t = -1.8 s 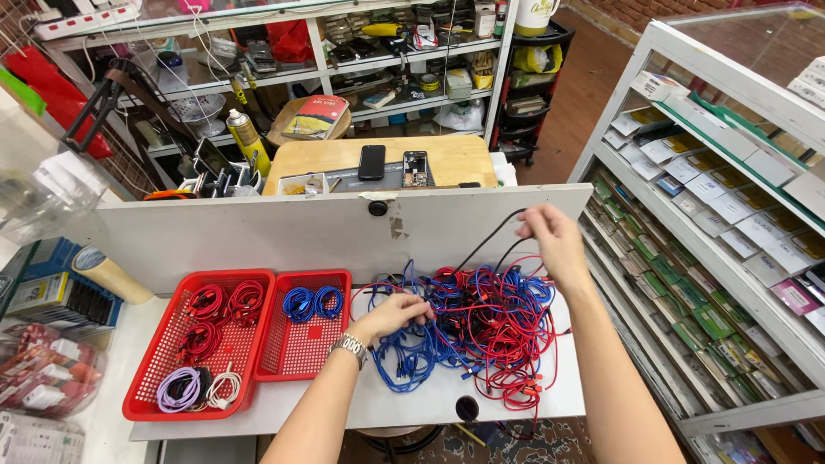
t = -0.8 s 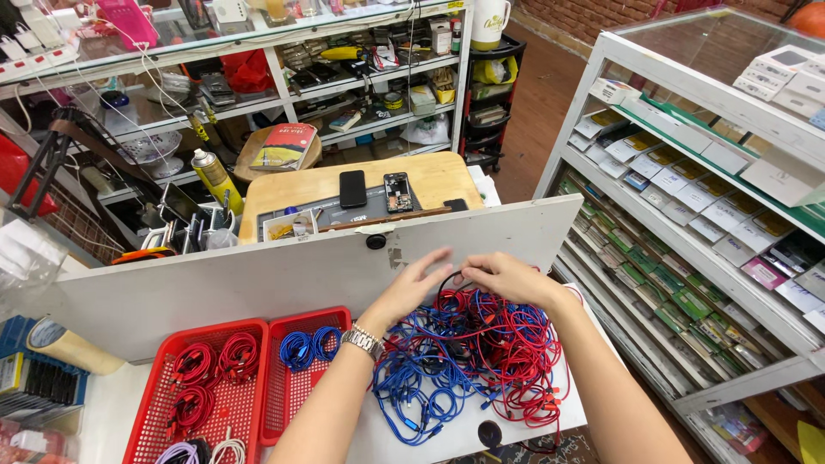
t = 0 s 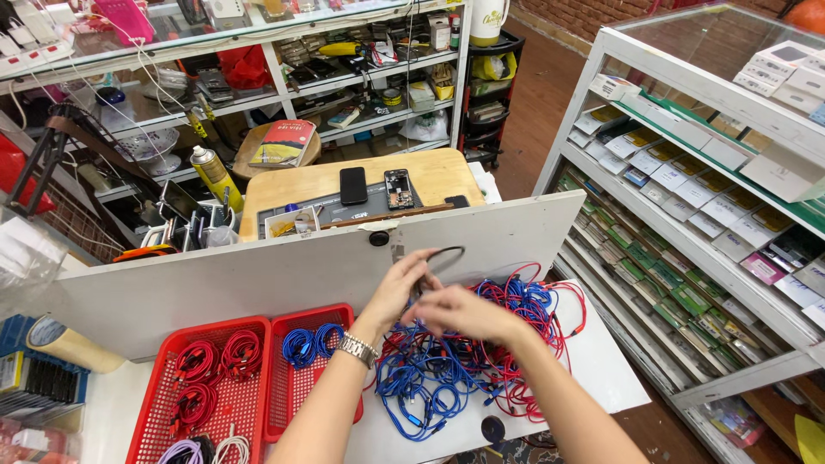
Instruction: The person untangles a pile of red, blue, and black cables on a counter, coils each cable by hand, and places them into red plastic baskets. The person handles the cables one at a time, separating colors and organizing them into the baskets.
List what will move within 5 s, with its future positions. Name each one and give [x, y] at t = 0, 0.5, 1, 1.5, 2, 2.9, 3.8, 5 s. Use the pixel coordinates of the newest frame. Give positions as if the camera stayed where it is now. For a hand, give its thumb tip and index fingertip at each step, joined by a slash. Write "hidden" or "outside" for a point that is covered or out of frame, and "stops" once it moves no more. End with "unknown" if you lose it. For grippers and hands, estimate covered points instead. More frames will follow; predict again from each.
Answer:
black cable: [436, 262] [405, 262] [449, 297] [426, 279] [401, 257] [411, 265] [447, 304] [490, 291]
left hand: [420, 261]/[436, 254] [384, 244]/[392, 247] [441, 280]/[460, 306] [451, 284]/[445, 290] [382, 236]/[399, 233] [431, 268]/[428, 275] [450, 289]/[450, 310] [486, 296]/[487, 292]
right hand: [420, 315]/[407, 325] [453, 333]/[464, 342] [479, 271]/[476, 283] [475, 313]/[468, 318] [457, 325]/[449, 336] [427, 374]/[420, 370] [454, 301]/[453, 298] [496, 299]/[502, 290]

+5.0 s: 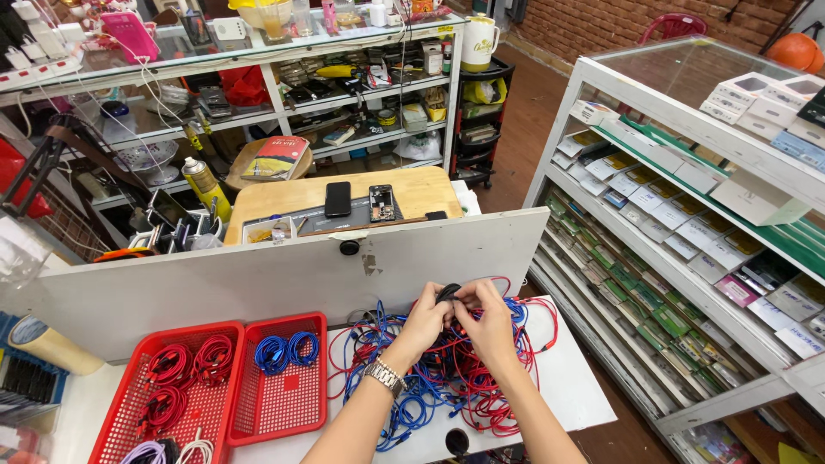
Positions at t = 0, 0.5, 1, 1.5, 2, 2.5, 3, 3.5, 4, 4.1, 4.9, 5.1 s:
black cable: [449, 295] [419, 329] [282, 355] [187, 445] [196, 443] [200, 450] stops
red cable: hidden hidden hidden hidden hidden hidden [420, 285] [455, 266] [572, 240] [582, 241] [471, 252] [477, 251]
left hand: [449, 302]/[451, 298] [419, 313]/[414, 324] [273, 354]/[276, 345] [172, 454]/[165, 448] [189, 419]/[187, 422] [333, 340]/[334, 347] [424, 328]/[418, 312] [438, 260]/[448, 278] [423, 347]/[427, 346] [422, 338]/[425, 331] [463, 235]/[471, 226] [439, 236]/[440, 217]
right hand: [454, 303]/[460, 294] [443, 310]/[429, 308] [302, 342]/[298, 334] [197, 430]/[196, 424] [207, 418]/[207, 403] [390, 330]/[391, 319] [434, 282]/[428, 283] [435, 333]/[428, 319] [557, 212]/[526, 230] [563, 210]/[529, 224] [442, 304]/[445, 309] [478, 245]/[458, 260]

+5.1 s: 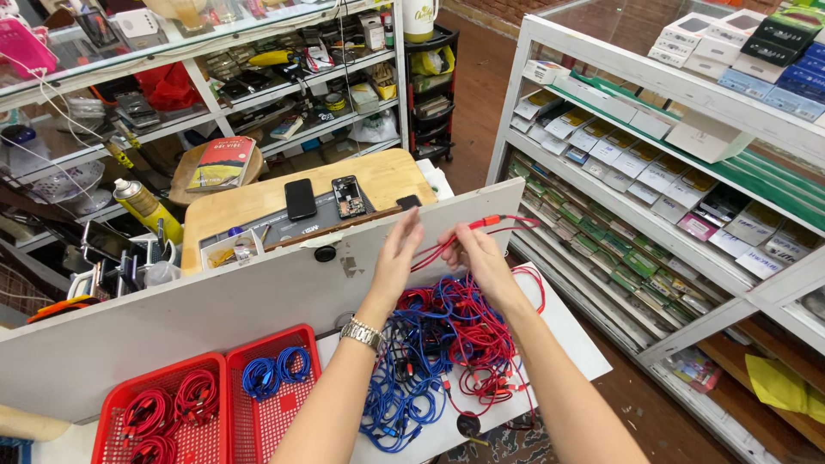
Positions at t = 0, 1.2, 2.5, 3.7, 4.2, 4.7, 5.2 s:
red cable: [462, 235] [445, 266] [407, 273] [458, 288] [434, 314] [411, 281] [410, 277]
left hand: [420, 226]/[418, 205] [435, 272]/[436, 292] [421, 276]/[434, 260] [454, 267]/[451, 295] [443, 296]/[442, 338] [437, 283]/[422, 311] [419, 265]/[434, 270]
right hand: [461, 228]/[443, 247] [475, 268]/[466, 276] [417, 359]/[404, 374] [480, 269]/[475, 277] [487, 279]/[483, 287] [442, 330]/[431, 335] [433, 329]/[425, 325]

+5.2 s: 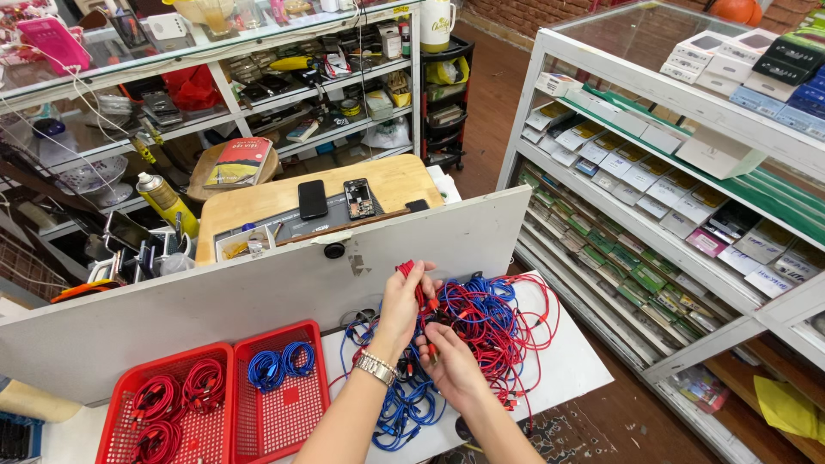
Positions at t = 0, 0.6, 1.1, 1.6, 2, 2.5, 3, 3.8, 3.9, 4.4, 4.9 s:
red cable: [411, 276] [433, 304] [443, 314] [445, 309] [395, 321] [234, 378] [215, 420] [215, 430] stops
blue cable: hidden hidden hidden hidden hidden hidden hidden hidden hidden [425, 269] [435, 237]
left hand: [419, 264]/[434, 271] [443, 295]/[450, 311] [432, 271]/[450, 303] [448, 311]/[440, 300] [393, 317]/[377, 306] [212, 387]/[213, 380] [186, 431]/[184, 423] [299, 323]/[304, 323] [340, 317]/[343, 317] [402, 333]/[372, 315] [454, 297]/[459, 307]
right hand: [431, 328]/[424, 325] [451, 301]/[457, 278] [451, 313]/[451, 307] [453, 307]/[460, 303] [412, 314]/[408, 304] [247, 369]/[252, 355] [226, 415]/[236, 399] [340, 316]/[345, 318] [400, 300]/[407, 302] [453, 263]/[448, 275] [482, 178]/[468, 176]

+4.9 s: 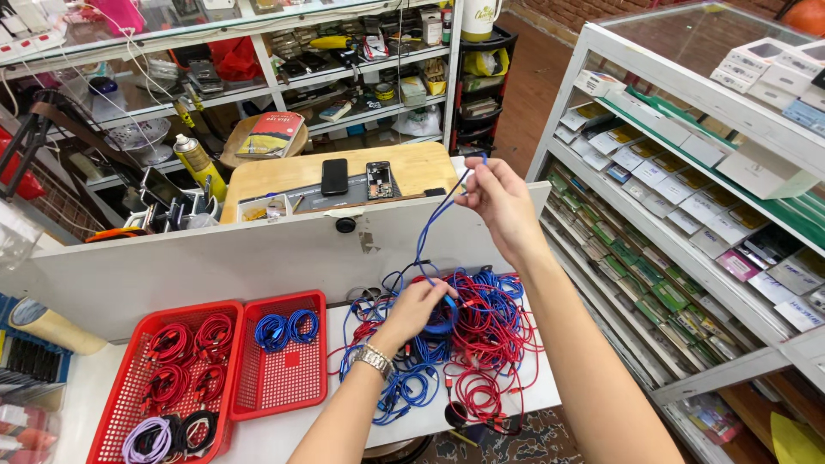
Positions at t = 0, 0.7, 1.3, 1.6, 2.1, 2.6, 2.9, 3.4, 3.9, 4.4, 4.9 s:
blue cable: [432, 226] [438, 277] [452, 295] [431, 291] [504, 316] [460, 268] [424, 251] [449, 284] [453, 292] [434, 258] [427, 231]
left hand: [446, 289]/[451, 300] [367, 276]/[372, 275] [458, 261]/[459, 264] [449, 262]/[457, 274] [430, 275]/[431, 281] [408, 295]/[404, 319] [411, 235]/[425, 244] [439, 275]/[450, 305] [456, 281]/[457, 315] [448, 260]/[445, 279] [444, 238]/[449, 250]
right hand: [483, 170]/[470, 168] [579, 229]/[564, 227] [471, 285]/[460, 300] [465, 277]/[460, 287] [545, 298]/[558, 278] [516, 240]/[507, 251] [415, 308]/[413, 324] [497, 259]/[491, 264] [503, 270]/[494, 280] [471, 303]/[465, 311] [452, 324]/[440, 332]

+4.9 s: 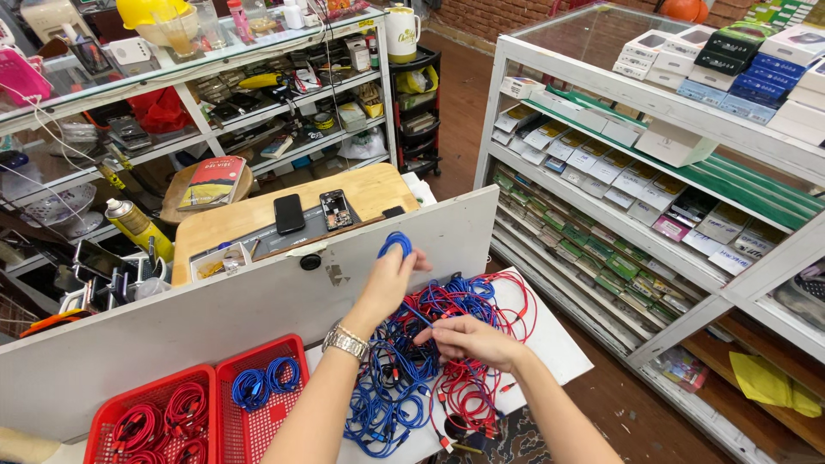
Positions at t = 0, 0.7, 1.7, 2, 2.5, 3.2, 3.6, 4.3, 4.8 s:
blue cable: [396, 247] [396, 284] [385, 285] [423, 300] [442, 306] [381, 318] [312, 347] [286, 360] [287, 367]
left hand: [414, 251]/[421, 262] [416, 291]/[406, 308] [401, 281]/[409, 281] [427, 296]/[434, 312] [439, 291]/[446, 299] [381, 313]/[371, 309] [289, 355]/[289, 348] [267, 357]/[262, 349] [329, 331]/[334, 328]
right hand: [437, 333]/[427, 344] [443, 326]/[433, 331] [414, 326]/[412, 314] [430, 309]/[426, 280] [447, 293]/[443, 295] [393, 316]/[387, 306] [323, 340]/[318, 331] [282, 357]/[293, 343] [395, 362]/[411, 349]

